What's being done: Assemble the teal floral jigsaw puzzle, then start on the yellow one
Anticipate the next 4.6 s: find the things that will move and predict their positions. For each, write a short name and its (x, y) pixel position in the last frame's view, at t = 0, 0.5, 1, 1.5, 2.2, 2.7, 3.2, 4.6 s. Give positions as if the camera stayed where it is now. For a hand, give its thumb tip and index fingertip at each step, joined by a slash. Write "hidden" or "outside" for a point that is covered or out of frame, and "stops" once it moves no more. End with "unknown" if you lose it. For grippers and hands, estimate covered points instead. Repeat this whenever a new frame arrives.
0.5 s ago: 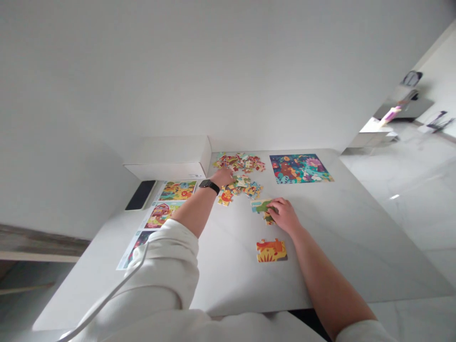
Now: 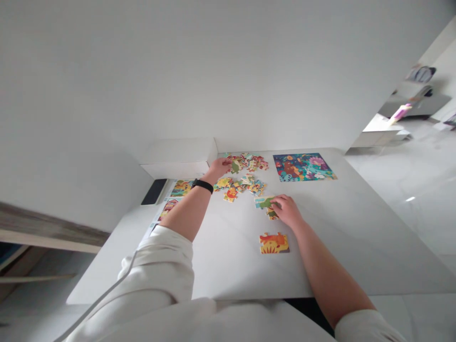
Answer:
green and cream puzzle piece: hidden (243, 190) (244, 191) (221, 188) (222, 183) stops
green and turquoise puzzle piece: hidden hidden hidden hidden hidden (249, 183) (247, 183) (238, 185)
right hand: (274, 204)/(269, 203) (274, 200)/(270, 196) (278, 197)/(274, 194) (276, 199)/(272, 198) (248, 187)/(243, 182) (245, 186)/(244, 181) (245, 189)/(244, 184) (244, 193)/(244, 186)

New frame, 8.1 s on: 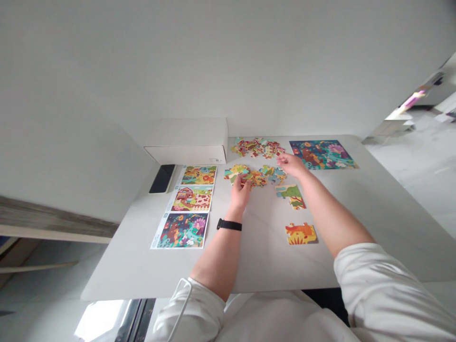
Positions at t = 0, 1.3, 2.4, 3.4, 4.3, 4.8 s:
light blue puzzle piece: hidden hidden hidden hidden (268, 170) (277, 166)
left hand: (249, 181)/(248, 176) (251, 183)/(250, 177) (252, 183)/(250, 178) (255, 188)/(257, 181) (260, 194)/(265, 189) (263, 197)/(266, 185)
right hand: (277, 166)/(274, 162) (286, 172)/(286, 165) (285, 176)/(288, 171) (275, 177)/(274, 169) (269, 177)/(265, 168) (278, 168)/(278, 164)

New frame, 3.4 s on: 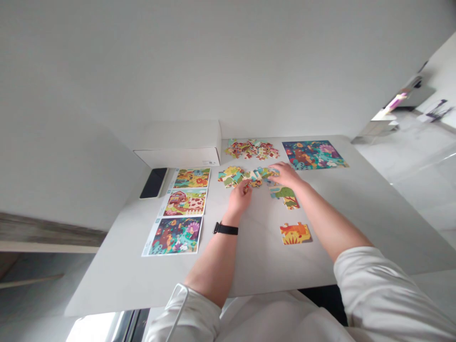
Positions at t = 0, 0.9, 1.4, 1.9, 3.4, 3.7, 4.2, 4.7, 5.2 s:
light blue puzzle piece: hidden (263, 171) (271, 167) (285, 182) (273, 198) (269, 200) (262, 205) stops
left hand: (249, 189)/(251, 182) (254, 195)/(259, 191) (257, 198)/(261, 186) (282, 223)/(288, 210) (268, 200)/(263, 195) (269, 207)/(270, 198) (263, 210)/(266, 203) stops
right hand: (270, 178)/(268, 170) (263, 178)/(259, 169) (271, 169)/(272, 165) (283, 183)/(289, 185) (279, 201)/(281, 198) (278, 200)/(278, 198) (286, 195)/(283, 195) (285, 197)/(282, 197) (284, 200)/(281, 197)

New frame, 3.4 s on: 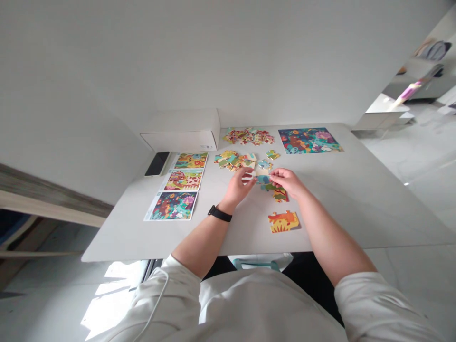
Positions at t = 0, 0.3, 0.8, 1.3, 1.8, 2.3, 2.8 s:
light blue puzzle piece: (262, 178) (258, 180) (254, 186) (254, 186) (256, 187) (259, 186) (253, 186)
left hand: (256, 178)/(253, 174) (257, 185)/(258, 176) (254, 190)/(256, 184) (253, 191)/(256, 185) (254, 191)/(258, 185) (254, 190)/(262, 190) (280, 234)/(290, 224)
right hand: (266, 178)/(269, 178) (266, 178)/(267, 178) (277, 176)/(274, 177) (275, 178)/(273, 179) (275, 181)/(272, 179) (273, 184)/(269, 181) (275, 195)/(269, 182)

